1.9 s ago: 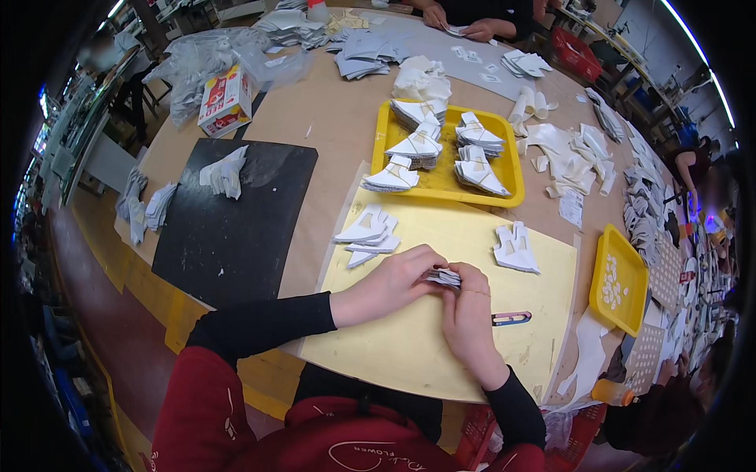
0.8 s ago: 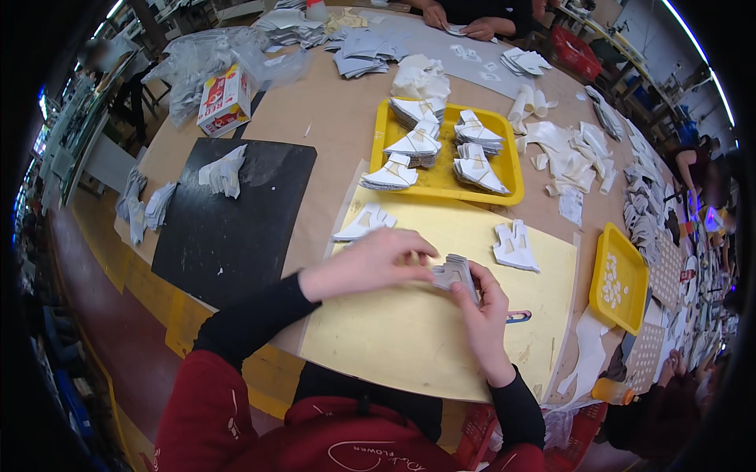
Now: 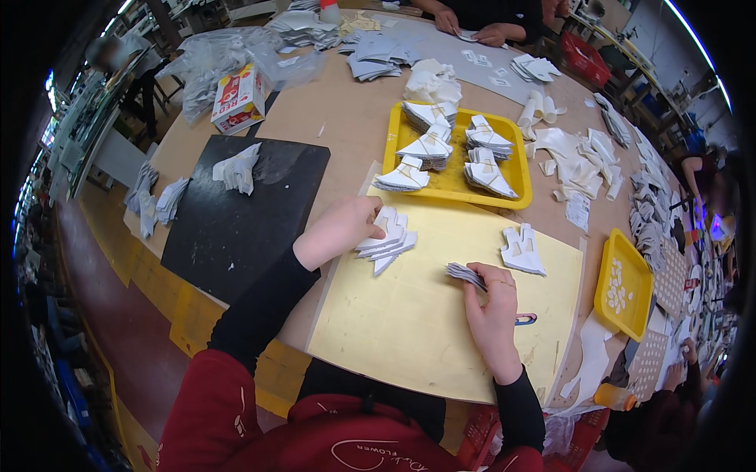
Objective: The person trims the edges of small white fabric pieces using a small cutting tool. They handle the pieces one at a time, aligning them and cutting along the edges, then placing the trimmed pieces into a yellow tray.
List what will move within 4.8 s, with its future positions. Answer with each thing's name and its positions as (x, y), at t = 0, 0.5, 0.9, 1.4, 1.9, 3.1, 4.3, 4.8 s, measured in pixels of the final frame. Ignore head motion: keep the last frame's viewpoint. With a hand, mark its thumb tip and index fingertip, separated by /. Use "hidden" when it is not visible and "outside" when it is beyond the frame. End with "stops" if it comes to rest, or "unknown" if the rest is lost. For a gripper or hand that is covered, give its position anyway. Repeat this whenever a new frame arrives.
stack of white and grey fabric pieces: (465, 275) (463, 276) (459, 280) (458, 287) (454, 278) (450, 270) (460, 290) (463, 289)
loose pile of white fabric pieces: (387, 238) (396, 242) (418, 260) (451, 266) (458, 274) hidden hidden hidden
left hand: (381, 235)/(374, 215) (390, 244)/(383, 220) (408, 266)/(413, 240) (449, 284)/(453, 248) (442, 292)/(463, 246) (430, 288)/(449, 251) (437, 303)/(469, 290) (435, 289)/(439, 279)
right hand: (473, 283)/(474, 268) (469, 286)/(473, 270) (458, 294)/(470, 259) (446, 291)/(461, 267) (448, 292)/(474, 255) (431, 307)/(490, 248) (450, 302)/(466, 265) (445, 298)/(461, 275)

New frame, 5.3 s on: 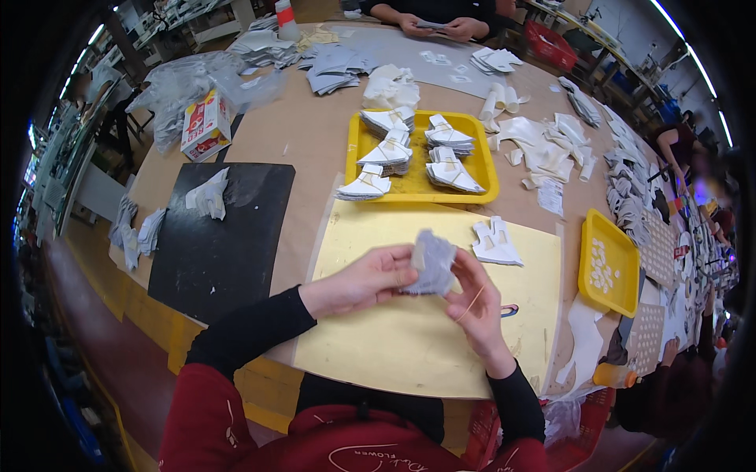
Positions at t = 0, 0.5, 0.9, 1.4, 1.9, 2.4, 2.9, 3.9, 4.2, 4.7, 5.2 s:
stack of white and grey fabric pieces: (430, 264) (441, 333) (415, 233) (409, 300) (428, 257) (435, 290) (420, 236) (404, 178) stops
small stack of white fabric pieces: (495, 243) (495, 243) (495, 243) (495, 243) (495, 243) (495, 243) (495, 243) (487, 245) (486, 236) (425, 263) (421, 257)
banded stack of white fabric pieces: (365, 184) (365, 184) (365, 184) (365, 184) (365, 184) (365, 184) (365, 184) (365, 189) (381, 206) (419, 265) hidden
left hand: (417, 273)/(432, 252) (425, 340)/(431, 330) (404, 243)/(417, 229) (417, 311)/(424, 298) (417, 268)/(424, 244) (417, 295)/(430, 273) (412, 245)/(412, 223) (350, 189)/(351, 187) (369, 221)/(370, 224) (425, 285)/(407, 275) (407, 272)/(415, 231)
right hand: (443, 305)/(455, 247) (425, 353)/(414, 310) (481, 365)/(537, 283) (412, 331)/(413, 325) (502, 277)/(498, 241) (432, 299)/(439, 276) (506, 250)/(525, 235) (493, 258)/(495, 245) (493, 256)/(494, 243) (421, 293)/(434, 259) (432, 286)/(445, 247)

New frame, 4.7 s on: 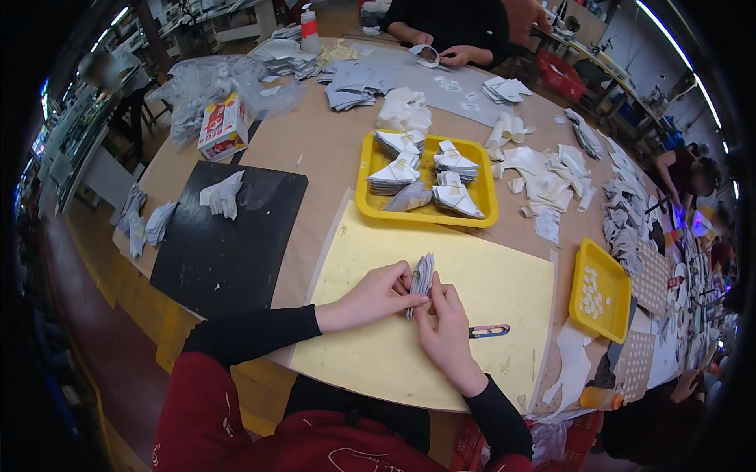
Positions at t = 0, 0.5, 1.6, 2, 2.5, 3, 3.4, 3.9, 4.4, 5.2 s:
small stack of white fabric pieces: (425, 278) (422, 272) (411, 298) (364, 208) (387, 250) (382, 253) (400, 293) (408, 297) (414, 296) (418, 292)
left hand: (422, 300)/(406, 289) (407, 287)/(417, 248) (388, 289)/(404, 278) (367, 228)/(373, 212) (374, 245)/(404, 240) (379, 229)/(402, 253) (397, 265)/(429, 277) (404, 266)/(436, 284) (400, 263)/(432, 277) (420, 299)/(428, 271)
right hand: (418, 308)/(433, 276) (429, 302)/(444, 265) (426, 311)/(425, 307) (451, 307)/(443, 307) (440, 311)/(451, 269) (429, 324)/(465, 263) (414, 329)/(459, 278) (414, 326)/(455, 279) (412, 324)/(425, 301) (407, 326)/(428, 286)

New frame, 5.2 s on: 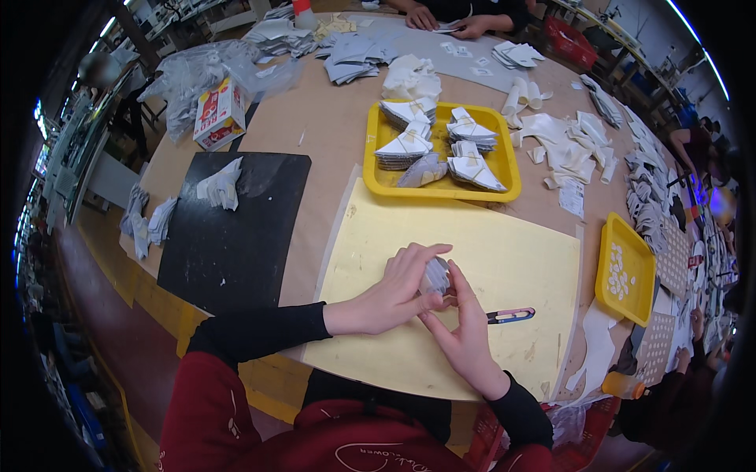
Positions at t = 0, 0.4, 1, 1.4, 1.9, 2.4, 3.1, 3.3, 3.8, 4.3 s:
small stack of white fabric pieces: (436, 277) (447, 278) (445, 285) (451, 277) (439, 251) (447, 285) (447, 295) (444, 293) (441, 280) (382, 175)
left hand: (438, 285)/(446, 253) (422, 286)/(444, 256) (423, 297)/(440, 258) (422, 284)/(445, 267) (411, 270)/(413, 257) (428, 299)/(443, 279) (425, 300)/(447, 273) (424, 298)/(446, 274) (422, 283)/(438, 258) (377, 187)/(377, 167)
right hand: (426, 313)/(447, 268) (441, 296)/(466, 254) (428, 311)/(480, 251) (451, 300)/(468, 254) (448, 307)/(448, 290) (467, 305)/(480, 248) (520, 296)/(514, 296) (488, 293)/(477, 261) (457, 299)/(467, 273) (475, 290)/(477, 276)

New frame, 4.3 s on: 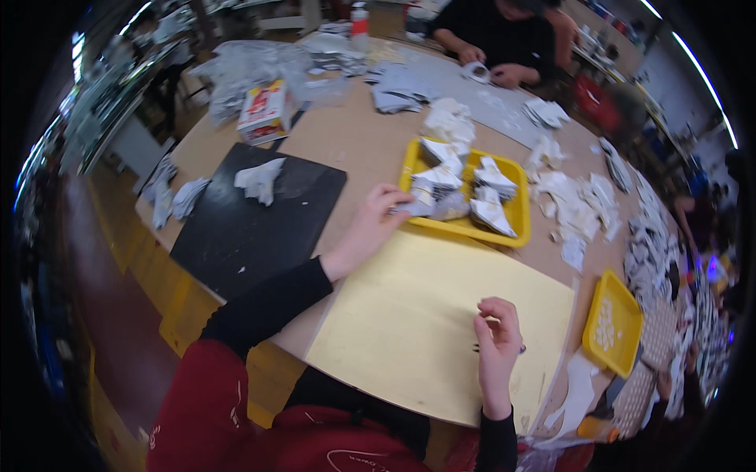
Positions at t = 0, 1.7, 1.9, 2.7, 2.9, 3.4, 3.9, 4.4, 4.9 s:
banded bundle of grey-white fabric pieces: hidden (156, 193) (156, 189) (159, 173) (157, 160) (272, 272) stops
banded bundle of grey-white fabric pieces: (162, 205) (162, 205) (162, 205) (162, 205) (162, 205) (162, 205) (186, 193) (247, 237) (247, 237)
banded bundle of grey-white fabric pieces: (164, 173) (164, 173) (164, 173) (164, 173) (164, 173) (164, 173) (164, 173) (173, 169) (187, 162)
left hand: (410, 215)/(412, 197) (199, 194)/(170, 170) (190, 190)/(163, 152) (168, 170)/(160, 164) (172, 163)/(163, 149) (234, 204)/(214, 173) (207, 196)/(190, 176) (180, 170)/(161, 159) (179, 172)/(191, 169)

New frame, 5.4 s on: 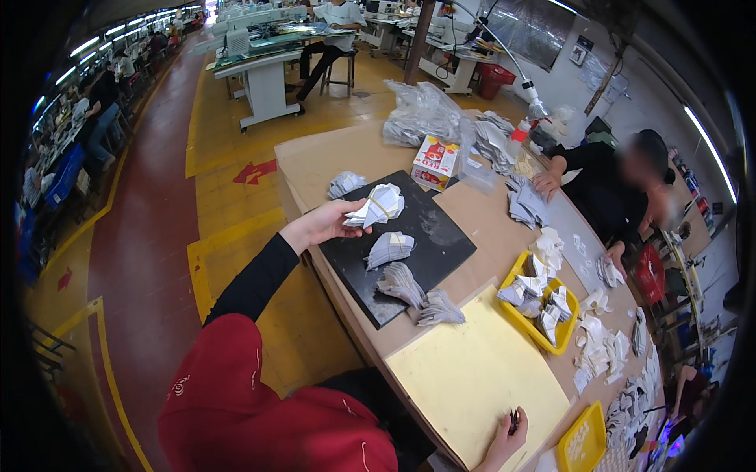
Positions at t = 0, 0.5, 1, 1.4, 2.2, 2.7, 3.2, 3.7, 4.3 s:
small thread snips: (514, 422) (504, 420) (490, 412) (469, 311) (451, 336) (485, 398) (497, 415) (487, 422) (521, 418)
banded bundle of grey-white fabric pieces: (438, 309) (438, 309) (438, 309) (438, 309) (434, 317) (472, 365) (489, 385) (489, 392) (493, 407)
banded bundle of grey-white fabric pieces: (377, 205) (364, 228) stops
thin tan rubber band: hidden hidden hidden hidden (432, 319) (473, 378) (490, 390) (488, 406) (510, 409)
left hand: (361, 200)/(372, 215) (346, 238)/(340, 226) (354, 256)/(345, 240) (352, 258)/(341, 242) (353, 287)/(343, 268) (464, 387)/(480, 359) (479, 403)/(489, 382) (479, 414)/(493, 390) (468, 419)/(497, 400)
right hand: (507, 419)/(514, 412) (500, 416)/(506, 411) (480, 410)/(483, 397) (455, 308)/(459, 296) (446, 328)/(447, 323) (468, 387)/(468, 387) (483, 401)/(491, 392) (474, 416)/(482, 413) (512, 406)/(503, 410)

